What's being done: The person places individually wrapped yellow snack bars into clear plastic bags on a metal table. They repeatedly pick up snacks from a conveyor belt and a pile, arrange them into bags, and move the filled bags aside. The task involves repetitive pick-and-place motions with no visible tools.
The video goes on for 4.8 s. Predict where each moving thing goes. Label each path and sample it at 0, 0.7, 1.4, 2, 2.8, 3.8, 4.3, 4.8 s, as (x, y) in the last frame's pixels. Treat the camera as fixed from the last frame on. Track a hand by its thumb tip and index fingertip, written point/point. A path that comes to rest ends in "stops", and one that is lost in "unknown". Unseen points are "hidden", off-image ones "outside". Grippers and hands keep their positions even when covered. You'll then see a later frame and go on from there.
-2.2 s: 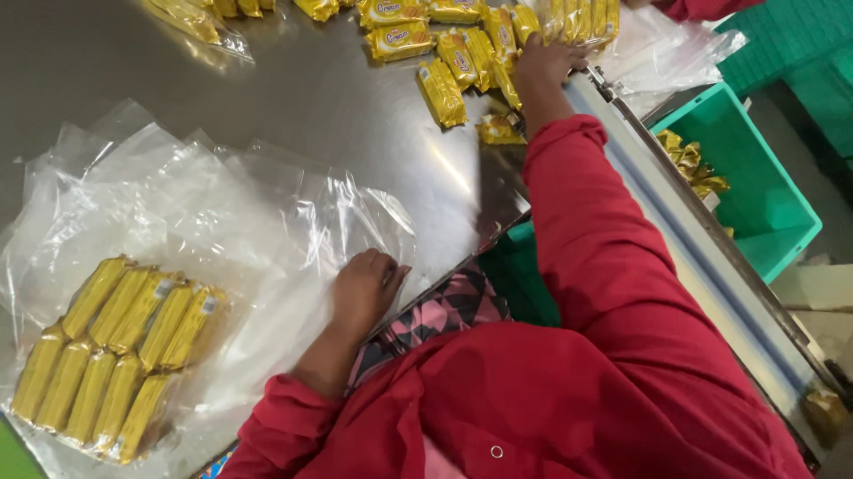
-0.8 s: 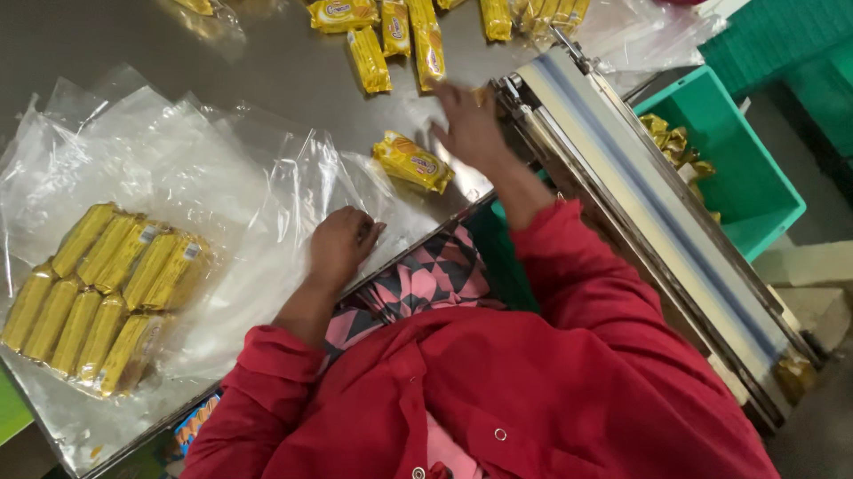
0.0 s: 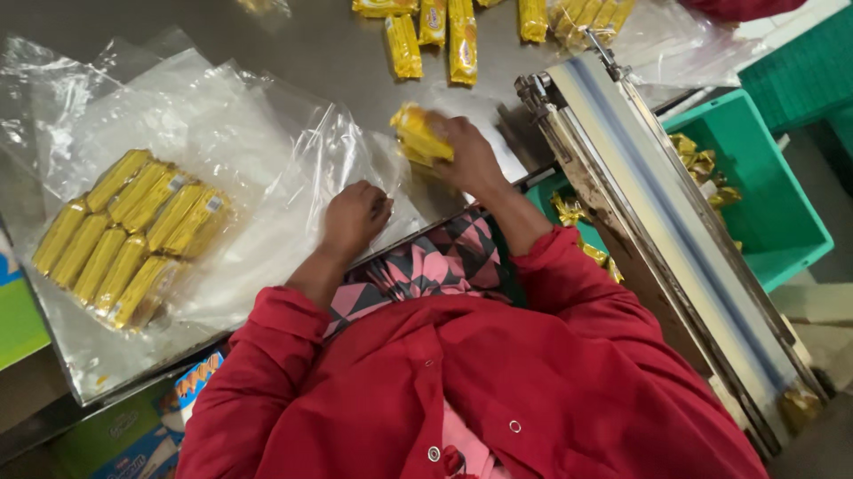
clear plastic bag: (340, 160) (314, 156) (326, 170) (355, 162) (353, 141) (354, 149) (349, 152) (344, 151)
bunch of yellow snack bars: (421, 134) (399, 161) (422, 210) (373, 166) (357, 146) (361, 151) stops
left hand: (389, 202)/(381, 201) (377, 203)/(377, 189) (382, 224)/(373, 187) (379, 216)/(364, 206) (372, 225)/(375, 195) (379, 224)/(372, 197) (376, 225)/(368, 201) (376, 222)/(362, 198)
right hand: (433, 158)/(432, 109) (412, 189)/(418, 151) (441, 208)/(421, 181) (391, 198)/(390, 177) (396, 183)/(410, 169) (389, 192)/(399, 182) (384, 194)/(393, 179) (383, 191)/(388, 176)

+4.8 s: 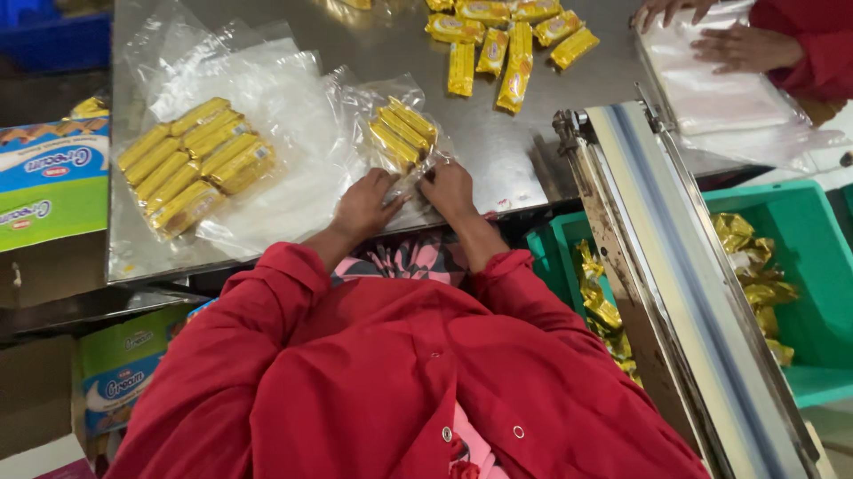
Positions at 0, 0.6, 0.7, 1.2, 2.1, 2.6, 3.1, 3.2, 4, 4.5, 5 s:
clear plastic bag: (393, 130) (395, 135) (396, 136) (398, 135) (410, 137) (435, 134) (430, 136) stops
bunch of yellow snack bars: (401, 132) (401, 139) (402, 138) (404, 140) (417, 137) (428, 136) stops
bunch of yellow snack bars: hidden hidden hidden hidden hidden (686, 166) (704, 198) (705, 209) (731, 226) (675, 203) (847, 295)
left hand: (404, 199)/(398, 175) (401, 201)/(398, 185) (401, 203)/(398, 187) (402, 202)/(397, 185) (396, 209)/(410, 180) (406, 200)/(422, 171) (399, 201)/(415, 176) (399, 200)/(415, 176) (398, 204)/(415, 180) (398, 201)/(407, 177) (398, 199)/(407, 174)
right hand: (419, 176)/(427, 164) (420, 179)/(429, 173) (419, 178)/(431, 174) (423, 180)/(432, 175) (429, 195)/(431, 184) (470, 231)/(474, 211) (697, 218)/(705, 200) (722, 229)/(707, 203) (690, 241)/(730, 220) (668, 241)/(645, 196) (754, 279)/(801, 275)

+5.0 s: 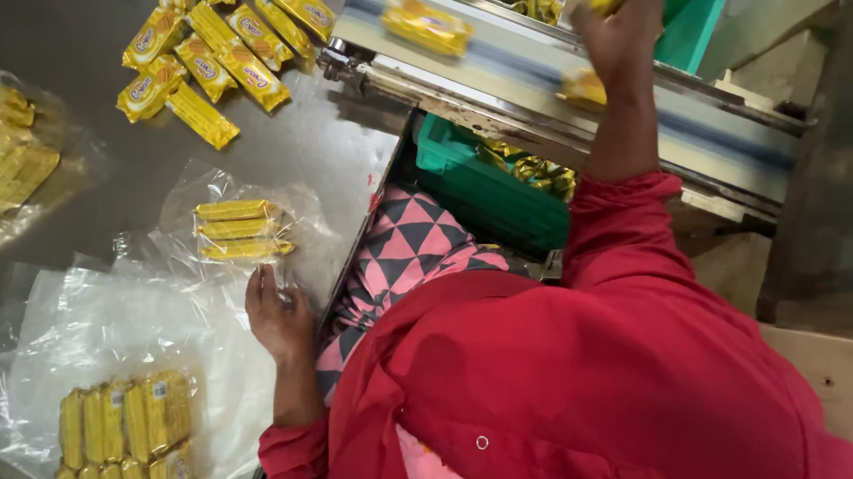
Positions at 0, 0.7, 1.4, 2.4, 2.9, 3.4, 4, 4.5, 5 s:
clear plastic bag: (243, 226) (252, 218) (249, 219) (282, 204) (283, 207) (250, 234) (239, 225) (235, 221) (242, 230)
bunch of yellow snack bars: (240, 229) (240, 229) (223, 213) (84, 408) (84, 408) (84, 408) (139, 268) (181, 224) (207, 215)
bunch of yellow snack bars: (602, 5) (289, 288) (177, 274) (77, 431) (77, 431) (77, 431) (138, 315) (184, 276) (210, 263)
bunch of yellow snack bars: hidden hidden hidden hidden (353, 3) (357, 252) (291, 221) (276, 217) (286, 226)
left hand: (287, 286)/(268, 266) (291, 295)/(269, 264) (310, 292)/(294, 264) (322, 285)/(315, 253) (321, 287)/(314, 256) (313, 302)/(287, 268) (320, 296)/(314, 273) (309, 294)/(300, 265) (313, 292)/(306, 265)
right hand: (559, 33)/outside (316, 268)/(311, 249) (321, 278)/(301, 261) (495, 82)/(496, 51) (368, 32)/outside (378, 266)/(354, 250) (294, 237)/(299, 204) (315, 259)/(314, 218) (458, 90)/(457, 55)

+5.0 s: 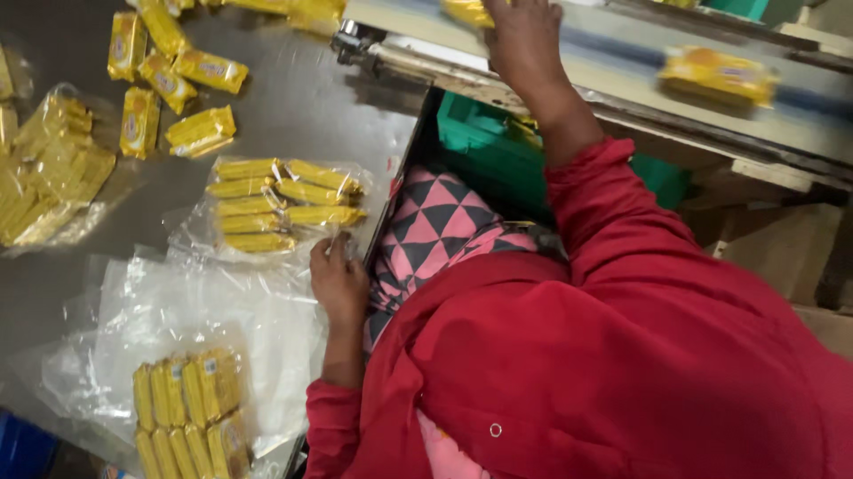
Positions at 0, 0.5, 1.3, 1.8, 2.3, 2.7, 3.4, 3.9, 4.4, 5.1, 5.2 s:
clear plastic bag: (283, 206) (286, 208) (280, 212) (154, 167) stops
clear plastic bag: hidden hidden hidden (269, 254) (292, 233) (275, 239) (279, 235) (287, 238) (276, 259) (285, 230) (292, 231)
bunch of yellow snack bars: (247, 188) (247, 188) (232, 202) hidden hidden hidden hidden hidden hidden hidden hidden
bunch of yellow snack bars: (255, 233) (255, 233) (235, 244) hidden hidden hidden hidden hidden hidden hidden hidden
pair of yellow snack bars: (469, 11) (442, 40) (299, 247) hidden hidden hidden hidden hidden hidden hidden hidden
bunch of yellow snack bars: hidden hidden hidden hidden (501, 49) (536, 51) (484, 16) (377, 54) (303, 233) (305, 251) (291, 250)
left hand: (352, 259)/(342, 234) (343, 264)/(326, 239) (333, 272)/(312, 267) (339, 277)/(324, 268) (331, 265)/(330, 255) (338, 259)/(330, 270) (340, 258)/(330, 262) (350, 265)/(334, 275) (273, 294)/(255, 281) (313, 281)/(305, 268) (334, 279)/(320, 253)
right hand: (479, 35)/outside (456, 70)/(456, 21) (363, 246)/(361, 231) (316, 239)/(286, 223) (380, 225)/(357, 207) (483, 55)/(477, 1) (491, 54)/(496, 2) (395, 103)/(398, 13) (324, 266)/(309, 207) (345, 274)/(314, 244) (328, 266)/(315, 236)

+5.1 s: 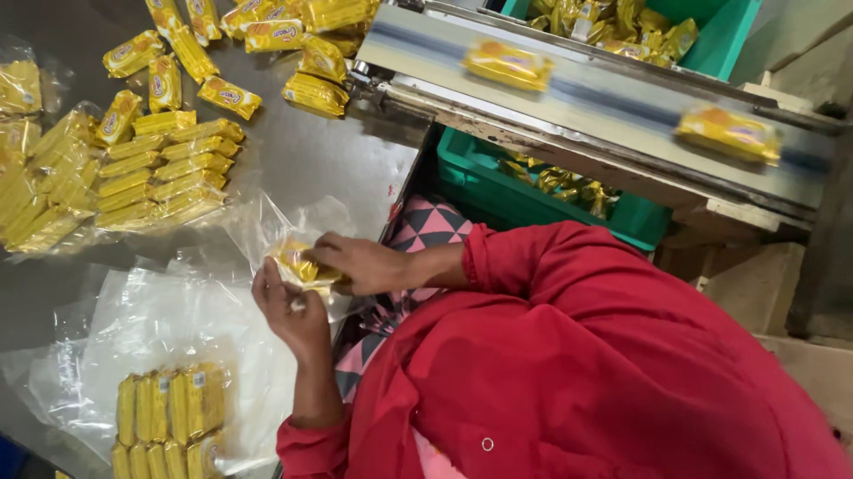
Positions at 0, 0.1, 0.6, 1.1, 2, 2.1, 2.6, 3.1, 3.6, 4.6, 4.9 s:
clear plastic bag: (287, 239) (292, 242) (301, 205) (306, 201) (286, 234) (287, 234) (295, 226) (274, 226) stops
bunch of yellow snack bars: (304, 262) (289, 261) (317, 208) (309, 207) (309, 207) (309, 207) (293, 201) (254, 208) (251, 206) (251, 206) (242, 218)
pair of yellow snack bars: hidden hidden (436, 42) (451, 55) (346, 251) (324, 255) (260, 252) (239, 251) (241, 251) (241, 251) (241, 261)
bunch of yellow snack bars: hidden hidden hidden hidden hidden hidden hidden (579, 104) (512, 48) (352, 230) (301, 215)
left hand: (310, 290)/(303, 276) (331, 289)/(319, 262) (346, 270)/(333, 240) (342, 263)/(317, 242) (326, 283)/(309, 254) (324, 280)/(312, 250) (321, 282)/(308, 251) (317, 245)/(308, 209) (326, 266)/(315, 230) (328, 268)/(306, 239) (338, 273)/(327, 246)
right hand: (342, 285)/(314, 254) (326, 276)/(314, 247) (352, 226)/(354, 206) (460, 81)/(460, 36) (347, 262)/(325, 238) (344, 277)/(324, 246) (340, 275)/(320, 260) (397, 155)/(386, 121) (488, 71)/(496, 27) (363, 239)/(354, 207) (312, 230)/(314, 195)

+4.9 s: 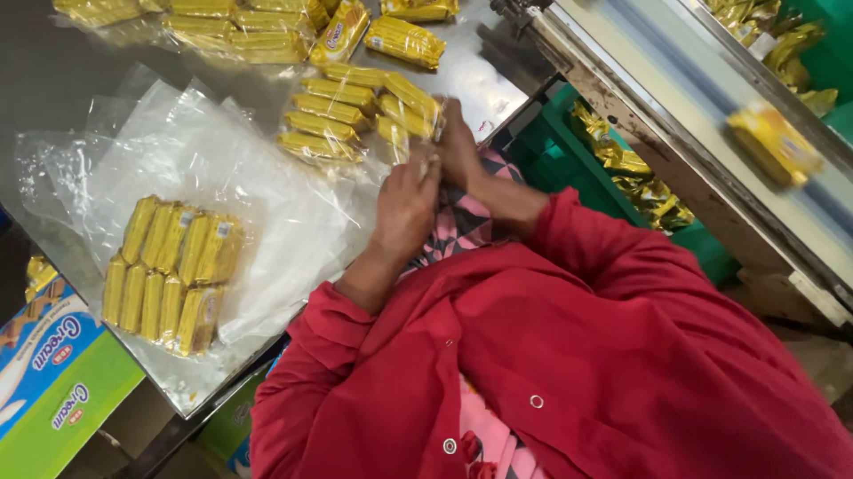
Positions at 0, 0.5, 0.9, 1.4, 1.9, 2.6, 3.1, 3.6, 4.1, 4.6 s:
clear plastic bag: (357, 117) (373, 117) (369, 112) (368, 112) (358, 118) (277, 35) stops
clear plastic bag: hidden hidden hidden hidden hidden (327, 127) (359, 139) (347, 157) (352, 158) (339, 191)
pair of yellow snack bars: hidden hidden (643, 1) (506, 128) (390, 155) hidden hidden hidden hidden hidden
bunch of yellow snack bars: hidden hidden hidden hidden hidden (647, 45) (687, 79) (657, 30) (571, 17) (401, 170)
left hand: (425, 191)/(431, 159) (413, 191)/(416, 156) (414, 190)/(417, 153) (406, 188)/(395, 154) (410, 195)/(415, 164) (420, 207)/(394, 192) (401, 185)/(403, 181) (402, 186)/(395, 184) (405, 193)/(392, 192) (335, 190)/(334, 179)
right hand: (414, 137)/(431, 103) (500, 75)/(511, 56) (634, 46)/(663, 5) (529, 156)/(514, 111) (424, 184)/(421, 153) (380, 101)/(368, 75) (626, 66)/(641, 27) (646, 59)/(675, 4) (563, 59)/outside (399, 188)/(406, 139)

